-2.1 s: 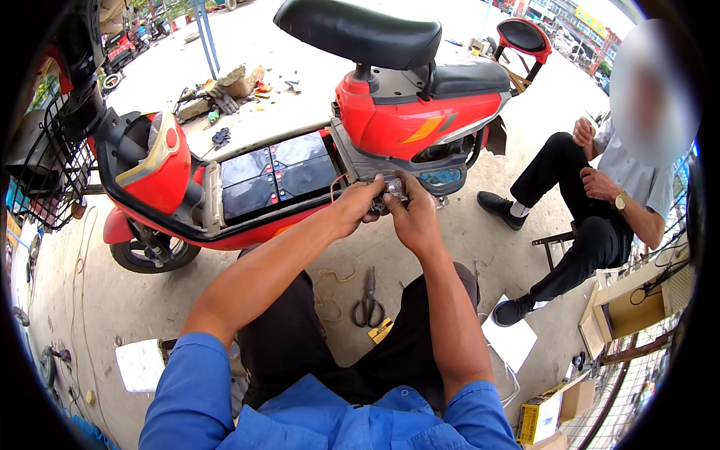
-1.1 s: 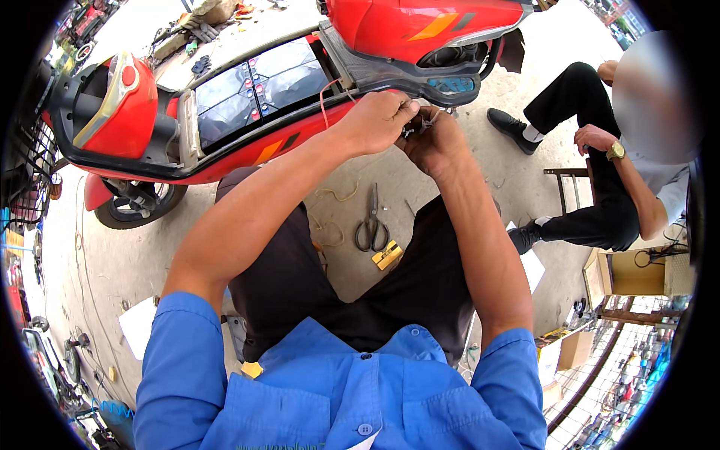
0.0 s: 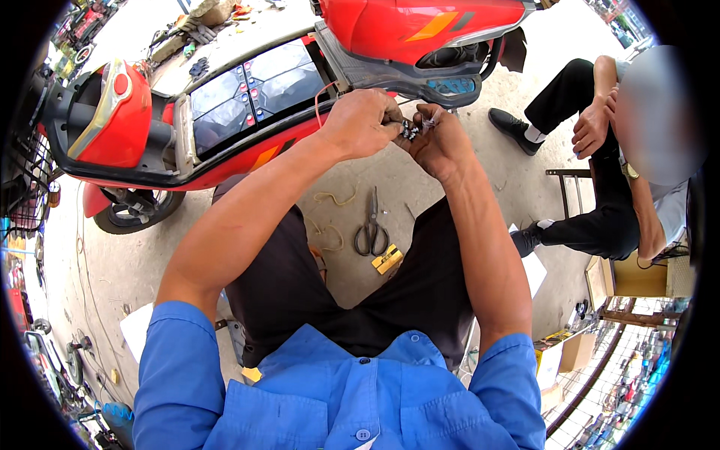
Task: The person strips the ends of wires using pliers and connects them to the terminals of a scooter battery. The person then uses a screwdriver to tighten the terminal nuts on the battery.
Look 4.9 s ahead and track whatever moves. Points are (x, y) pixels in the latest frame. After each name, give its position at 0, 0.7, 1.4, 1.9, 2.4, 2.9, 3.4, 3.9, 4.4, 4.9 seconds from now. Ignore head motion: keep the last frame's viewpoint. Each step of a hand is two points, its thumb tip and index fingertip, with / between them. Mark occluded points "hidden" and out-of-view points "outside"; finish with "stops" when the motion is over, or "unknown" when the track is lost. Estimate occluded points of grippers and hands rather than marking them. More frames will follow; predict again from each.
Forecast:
small clear plastic bag of screws: (417, 128) (429, 190) hidden hidden hidden hidden hidden hidden hidden hidden
left hand: (397, 128)/(392, 122) (395, 108)/(386, 110) (399, 109)/(393, 110) (402, 112)/(393, 111) (396, 105)/(390, 105) (395, 123)/(388, 107) (394, 111)/(391, 105) (395, 110)/(394, 107) (397, 111)/(395, 108) (397, 117)/(395, 114)
right hand: (420, 109)/(416, 109) (422, 190)/(424, 189) (436, 216)/(444, 213) (398, 193)/(398, 191) (405, 100)/(399, 104) (404, 107)/(398, 113) (427, 92)/(422, 91) (421, 105)/(419, 99) (419, 111)/(418, 105) (417, 112)/(417, 106)

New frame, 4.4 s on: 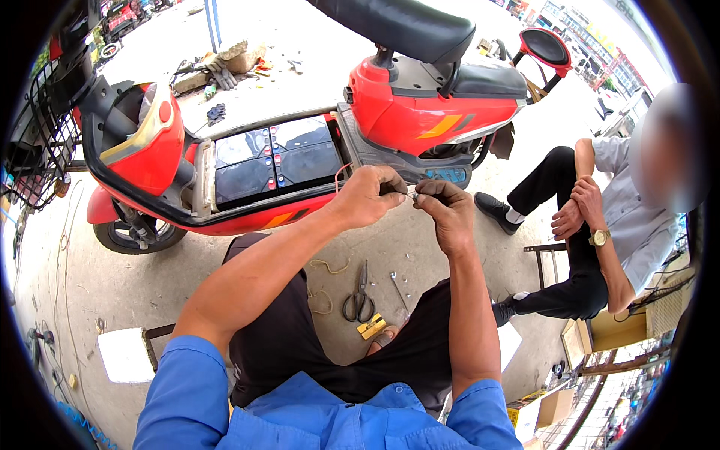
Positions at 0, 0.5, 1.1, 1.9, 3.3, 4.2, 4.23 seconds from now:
right hand: (420, 200)/(420, 194) (418, 200)/(418, 195) (396, 224)/(396, 228) (352, 282)/(352, 286) (418, 194)/(417, 198) (412, 194)/(411, 202) (412, 194)/(411, 202)

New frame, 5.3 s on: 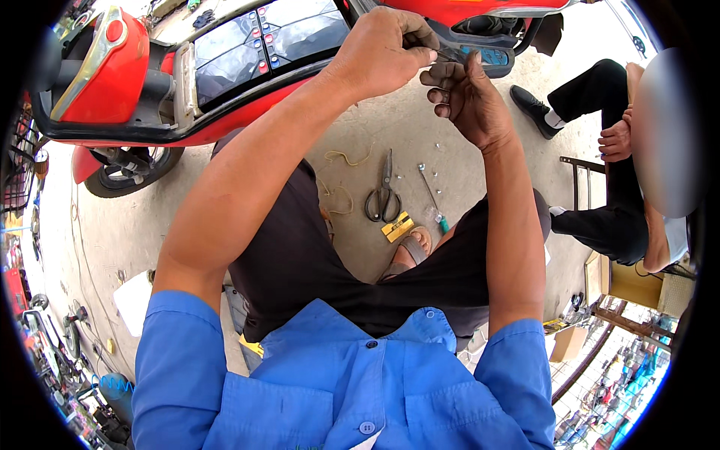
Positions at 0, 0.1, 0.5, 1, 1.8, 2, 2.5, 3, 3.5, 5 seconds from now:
thin black battery wire: (441, 55) (440, 54) (446, 62) (445, 61) (445, 69) stops
small silver terminal screw: hidden hidden hidden hidden (460, 81) (463, 80) (450, 80) (444, 80) (442, 82) (442, 75)
left hand: (429, 54)/(426, 49) (426, 51)/(423, 46) (438, 58)/(434, 55) (431, 64)/(430, 61) (434, 77)/(431, 72) (434, 79)/(433, 73) (434, 79)/(433, 75) (434, 82)/(434, 75) (435, 83)/(437, 77) (436, 70)/(441, 64)
right hand: (460, 55)/(434, 68) (425, 71)/(414, 84) (376, 211)/(374, 208) (370, 207)/(372, 205) (467, 78)/(460, 78) (467, 82)/(463, 79) (456, 80)/(452, 79) (450, 79)/(450, 82) (445, 83)/(446, 77) (438, 89)/(448, 65)

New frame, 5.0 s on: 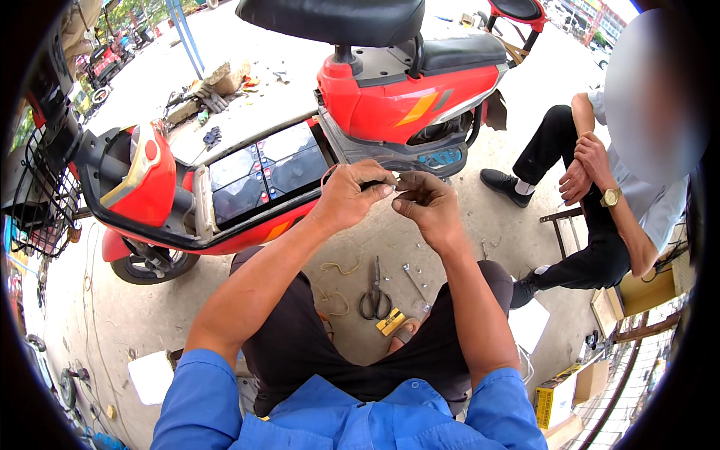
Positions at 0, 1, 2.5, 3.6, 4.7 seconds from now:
left hand: (388, 189)/(392, 183) (388, 191)/(391, 187) (384, 202)/(388, 195) (379, 203)/(383, 195) (378, 201)/(380, 192)
right hand: (393, 203)/(400, 181) (398, 192)/(402, 188) (398, 196)/(394, 208) (395, 206)/(395, 197) (393, 203)/(396, 195)

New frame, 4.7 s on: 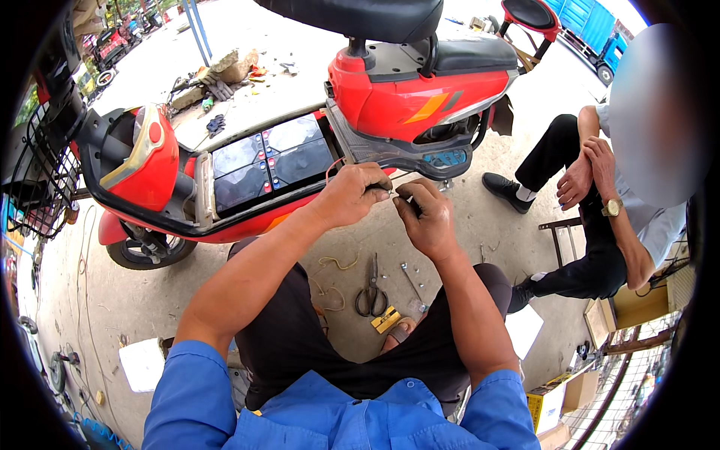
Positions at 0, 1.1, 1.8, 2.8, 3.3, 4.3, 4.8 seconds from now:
green and yellow screwdriver: (417, 294) (417, 294) (417, 294) (417, 294) (450, 279) (492, 256) (442, 199)
thin black battery wire: (395, 186) (392, 187) (394, 188) (397, 181) (347, 155) (313, 148) (310, 142)
left hand: (383, 197)/(385, 189) (381, 206)/(386, 195) (380, 200)/(386, 191) (382, 190)/(382, 182) (347, 140)/(347, 133) (289, 112)/(290, 110) (271, 110)/(273, 112)
right hand: (398, 200)/(401, 192) (394, 200)/(391, 207) (395, 199)/(397, 194) (424, 171)/(419, 188) (452, 303)/(456, 305) (495, 266)/(494, 269) (466, 142)/(459, 145)

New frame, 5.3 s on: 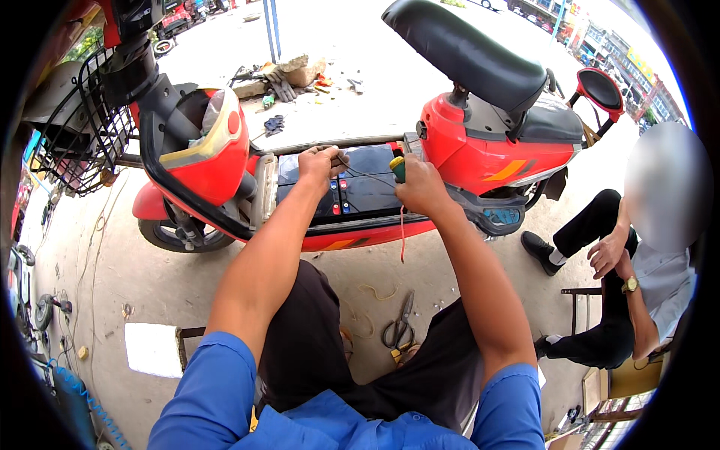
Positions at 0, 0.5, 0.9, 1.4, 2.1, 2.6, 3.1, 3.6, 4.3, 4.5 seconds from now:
green and yellow screwdriver: (389, 172) (380, 169) (386, 161) (387, 162) (389, 165) (400, 139) (354, 122) (346, 126) (337, 122) (332, 124)
thin black battery wire: (366, 174) (360, 168) (361, 177) (362, 179) (363, 179) (374, 178) (375, 181) stops
left hand: (334, 147)/(336, 148) (333, 155)/(333, 153) (340, 169)/(337, 169) (337, 169)/(337, 167) (337, 172)/(338, 168) (342, 173)/(344, 169) (344, 173)/(344, 169) stops
right hand: (401, 184)/(407, 169) (390, 172)/(396, 161) (398, 164)/(403, 157) (400, 165)/(404, 157) (400, 169)/(403, 162) (390, 133)/(407, 131) (344, 96)/(373, 98) (337, 99)/(365, 101) (332, 104)/(348, 75) (327, 109)/(329, 76)

